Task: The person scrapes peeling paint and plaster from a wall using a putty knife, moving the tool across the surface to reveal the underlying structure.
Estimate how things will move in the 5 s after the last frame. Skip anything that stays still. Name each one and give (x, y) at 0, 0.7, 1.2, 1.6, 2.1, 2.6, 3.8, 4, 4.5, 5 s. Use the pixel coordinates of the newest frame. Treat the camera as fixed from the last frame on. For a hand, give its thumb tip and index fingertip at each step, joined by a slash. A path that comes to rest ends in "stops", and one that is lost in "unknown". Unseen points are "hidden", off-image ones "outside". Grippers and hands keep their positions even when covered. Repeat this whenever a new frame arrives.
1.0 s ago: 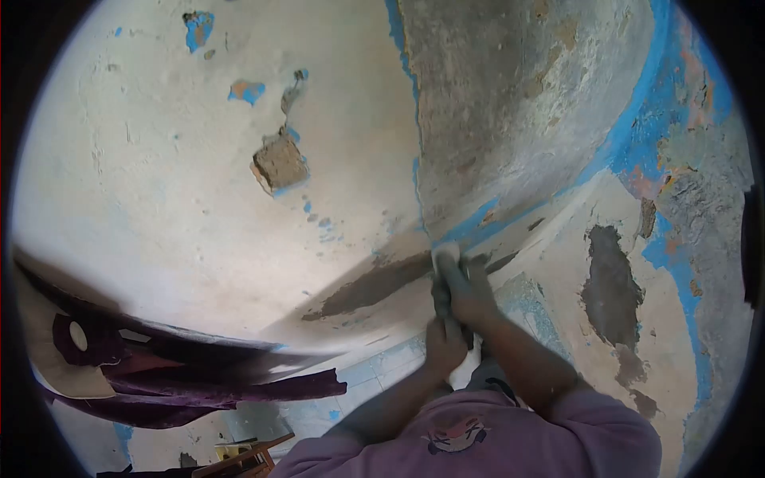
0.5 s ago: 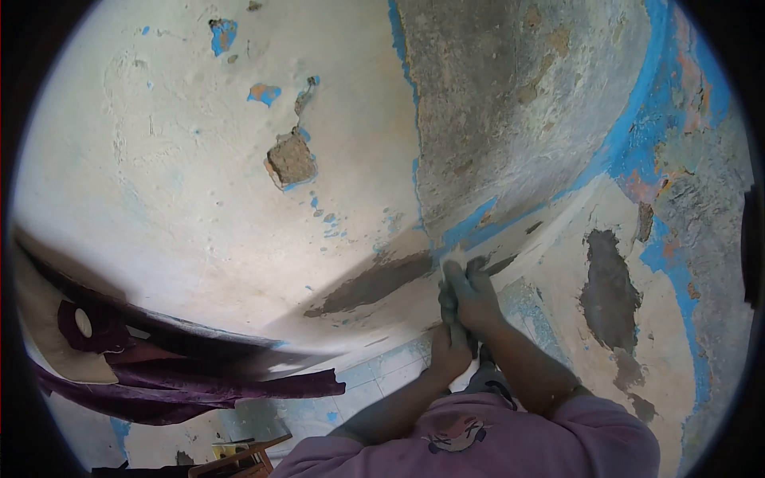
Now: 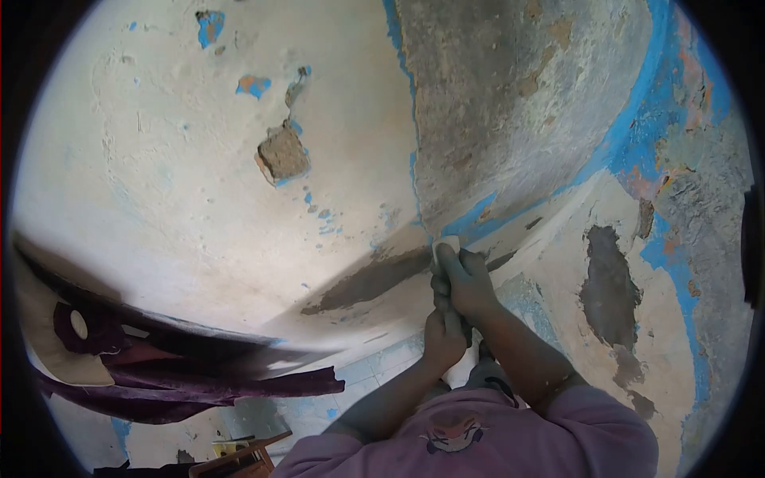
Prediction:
metal putty knife: (445, 256) (443, 259) (446, 271) (443, 257) (449, 261) (440, 252) (449, 275) (428, 278) (431, 276) (438, 264)
left hand: (447, 304)/(466, 322) (447, 306)/(464, 320) (450, 313)/(462, 329) (449, 306)/(461, 320) (451, 308)/(465, 324) (445, 299)/(461, 318) (423, 334)/(412, 301) (404, 344)/(408, 304) (409, 344)/(427, 289) (424, 337)/(430, 289)
right hand: (446, 252)/(442, 276) (445, 253)/(440, 275) (448, 260)/(443, 285) (448, 252)/(441, 277) (451, 248)/(445, 269) (447, 238)/(439, 264) (440, 295)/(459, 257) (423, 299)/(439, 263) (435, 278)/(450, 250) (442, 272)/(457, 242)

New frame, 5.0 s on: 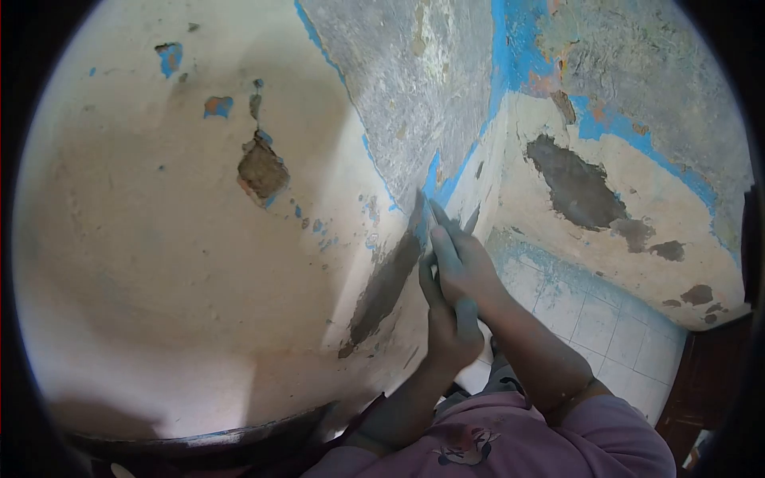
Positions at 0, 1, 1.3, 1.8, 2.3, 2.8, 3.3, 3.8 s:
metal putty knife: (429, 232) (428, 237) (432, 226) (432, 211) (432, 208) (440, 200) (439, 178) (429, 215)
left hand: (461, 298)/(436, 260) (470, 299)/(425, 254) (477, 285)/(431, 246) (468, 281)/(439, 246) (469, 278)/(430, 242) (485, 262)/(448, 220) (471, 259)/(437, 220) (480, 276)/(437, 235)
right hand: (437, 234)/(432, 207) (434, 235)/(434, 201) (441, 221)/(437, 199) (435, 215)/(434, 197) (432, 213)/(432, 184) (445, 195)/(441, 183) (436, 189)/(437, 175) (437, 206)/(435, 185)

